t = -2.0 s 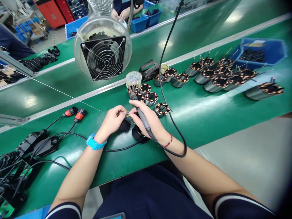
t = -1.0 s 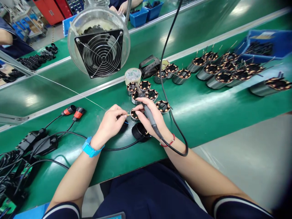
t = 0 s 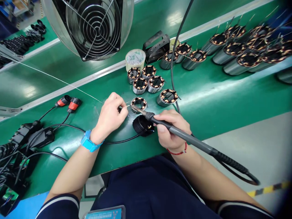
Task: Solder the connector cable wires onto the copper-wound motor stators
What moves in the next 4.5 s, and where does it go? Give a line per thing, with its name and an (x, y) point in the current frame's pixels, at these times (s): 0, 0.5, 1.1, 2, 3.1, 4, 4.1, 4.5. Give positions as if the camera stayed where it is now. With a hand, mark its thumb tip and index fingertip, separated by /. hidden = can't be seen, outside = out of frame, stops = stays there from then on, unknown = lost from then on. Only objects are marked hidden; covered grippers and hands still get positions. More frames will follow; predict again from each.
grey soldering iron: (185, 136) (182, 137) (178, 132) (143, 116) (150, 109) (171, 129) (179, 134) (182, 139)
copper-wound motor stator: (139, 106) (139, 106) (139, 106) (133, 109) (135, 105) stops
black connector cap with cable: (120, 111) (121, 110) (122, 110) (121, 118) (123, 122) (123, 116) stops
thin solder wire: (59, 80) (64, 82) (65, 83) (56, 82) (50, 79) (59, 82) (61, 81) (64, 82)
right hand: (156, 124)/(153, 118) (155, 125)/(153, 120) (156, 121)/(155, 113) (130, 117)/(126, 100) (135, 111)/(133, 94) (152, 120)/(150, 113) (156, 124)/(155, 117) (157, 126)/(154, 121)

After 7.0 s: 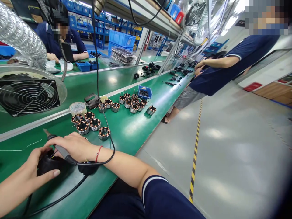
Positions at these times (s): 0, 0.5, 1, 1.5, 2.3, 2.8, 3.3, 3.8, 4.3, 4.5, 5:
grey soldering iron: (62, 150) (83, 144) (82, 146) (82, 145) (81, 146) (79, 137) (81, 137) (96, 162) (88, 168) (88, 162) (88, 150)
copper-wound motor stator: hidden (75, 147) (75, 146) (75, 145) (53, 145) (30, 136) stops
copper-wound motor stator: (83, 128) (83, 128) (83, 128) (83, 128) (83, 128) (80, 127) (76, 137) (73, 142) stops
black connector cap with cable: (49, 165) (48, 164) (57, 165) (57, 164) (37, 158) (30, 153) (38, 151) (23, 155) stops
black connector cap with cable: (88, 167) (88, 167) (88, 167) (88, 167) (88, 167) (88, 167) (88, 167) (88, 167) (82, 172) (81, 170) (81, 168)
left hand: (55, 167)/(50, 150) (58, 160)/(59, 147) (68, 146)/(71, 149) (69, 148)/(64, 155) (39, 143)/(41, 146) (11, 157)/(18, 143) (19, 147)/(20, 149) (14, 151)/(13, 143) (1, 164)/(15, 150) (10, 167)/(17, 165) (70, 158)/(69, 160)
right hand: (53, 155)/(45, 145) (76, 144)/(65, 137) (77, 146)/(66, 138) (78, 147)/(66, 137) (72, 143)/(65, 136) (75, 142)/(69, 134) (80, 142)/(71, 136) (90, 169)/(80, 161) (80, 174)/(68, 166) (80, 168)/(69, 161) (77, 159)/(72, 144)

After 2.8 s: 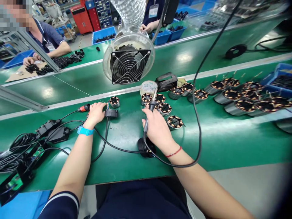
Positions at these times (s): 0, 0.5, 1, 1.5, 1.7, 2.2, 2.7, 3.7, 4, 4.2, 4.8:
grey soldering iron: (149, 117) (150, 117) (174, 153) (163, 152) (163, 147) (163, 135) (163, 134) (148, 119) (157, 129) (165, 132) (173, 134)
copper-wound motor stator: (150, 108) (144, 115) (143, 119) (143, 119) (143, 119) (143, 119) (143, 119) (142, 119) (141, 121) stops
black connector cap with cable: (146, 147) (146, 147) (146, 147) (145, 147) (145, 146) (144, 143) (143, 145) (126, 130) (128, 129) (129, 131) (130, 130)
thin solder wire: (75, 88) (75, 88) (75, 88) (75, 88) (75, 88) (75, 88) (75, 88) (75, 88) (77, 92) stops
left hand: (104, 111)/(107, 104) (108, 107)/(107, 108) (109, 108)/(109, 103) (101, 113)/(106, 108) (104, 117)/(106, 117) (143, 132)/(142, 134) (147, 136)/(142, 133) (129, 118)/(128, 120) (130, 117)/(129, 119) (130, 117)/(130, 121) (129, 119)/(130, 122)
right hand: (144, 120)/(142, 110) (148, 121)/(142, 113) (161, 154)/(157, 142) (151, 151)/(145, 139) (151, 146)/(146, 135) (148, 136)/(150, 122) (148, 136)/(151, 123) (143, 119)/(139, 109) (146, 123)/(144, 110) (153, 128)/(151, 121) (160, 128)/(156, 124)

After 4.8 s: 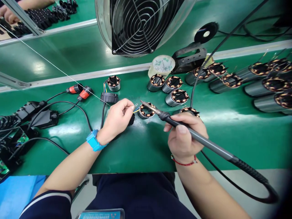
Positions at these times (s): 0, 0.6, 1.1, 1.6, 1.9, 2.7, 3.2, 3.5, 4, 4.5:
grey soldering iron: (198, 137) (195, 148) (194, 142) (195, 143) (196, 144) (159, 112) (155, 114) (184, 131) (188, 139) (187, 140)
thin solder wire: (57, 67) (63, 78) (69, 79) (74, 81) (76, 81) (73, 79) (67, 76) (63, 73) (72, 75) (75, 80)
right hand: (177, 125)/(171, 118) (162, 127)/(160, 120) (163, 125)/(160, 119) (166, 126)/(163, 119) (165, 126)/(161, 119) (146, 107)/(143, 94) (145, 111)/(142, 97) (159, 118)/(160, 101) (164, 130)/(163, 121) (163, 130)/(162, 120)

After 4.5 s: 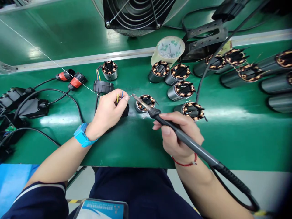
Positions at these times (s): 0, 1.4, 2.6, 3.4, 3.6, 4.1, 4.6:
grey soldering iron: (187, 141) (189, 142) (167, 117) (178, 114) (179, 116) (171, 108) (170, 110)
thin solder wire: (50, 60) (58, 65) (43, 54) outside outside hidden hidden
left hand: (126, 98)/(126, 103) (126, 97)/(126, 103) (127, 96)/(127, 101) (84, 71)/(63, 40) outside unknown
right hand: (160, 126)/(160, 116) (163, 128)/(162, 117) (146, 105)/(144, 89) (160, 98)/(166, 76) (160, 100)/(160, 86) (166, 97)/(161, 86) (164, 100)/(159, 88)

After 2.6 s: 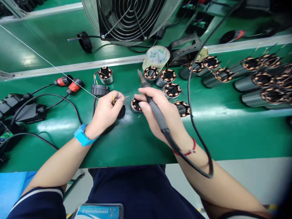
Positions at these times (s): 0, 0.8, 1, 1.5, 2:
grey soldering iron: (157, 114) (166, 111) (167, 113) (160, 107) (160, 108)
thin solder wire: (50, 64) outside outside hidden hidden
left hand: (123, 99)/(123, 103) (86, 78)/(69, 53) outside unknown
right hand: (140, 105)/(137, 91) (151, 98)/(154, 80) (151, 100)/(150, 88) (156, 98)/(151, 88) (154, 100)/(149, 90)

